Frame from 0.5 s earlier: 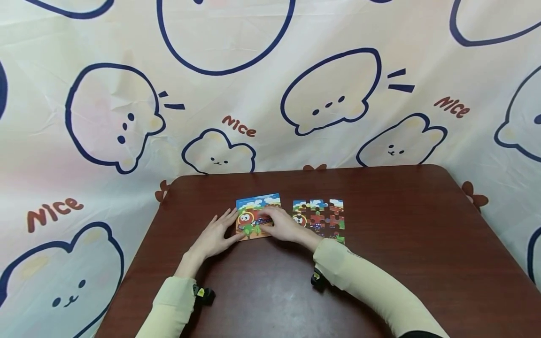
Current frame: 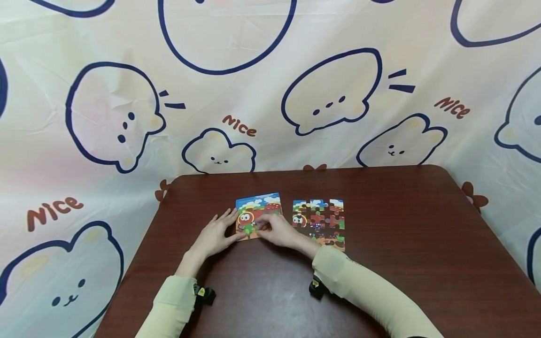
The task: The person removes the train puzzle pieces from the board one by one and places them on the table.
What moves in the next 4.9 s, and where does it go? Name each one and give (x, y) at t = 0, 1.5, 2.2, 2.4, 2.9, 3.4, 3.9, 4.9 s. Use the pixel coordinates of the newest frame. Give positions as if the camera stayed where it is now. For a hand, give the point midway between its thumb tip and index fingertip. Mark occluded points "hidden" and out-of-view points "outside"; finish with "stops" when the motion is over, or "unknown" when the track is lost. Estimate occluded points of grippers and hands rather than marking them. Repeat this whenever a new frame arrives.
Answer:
green and orange corner puzzle piece: (244, 234) (244, 234) (244, 234) (244, 233) (250, 229) (262, 226) (279, 230) (297, 239)
right hand: (249, 228) (248, 229) (244, 230) (245, 230) (248, 226) (260, 220) (279, 228) (294, 236)

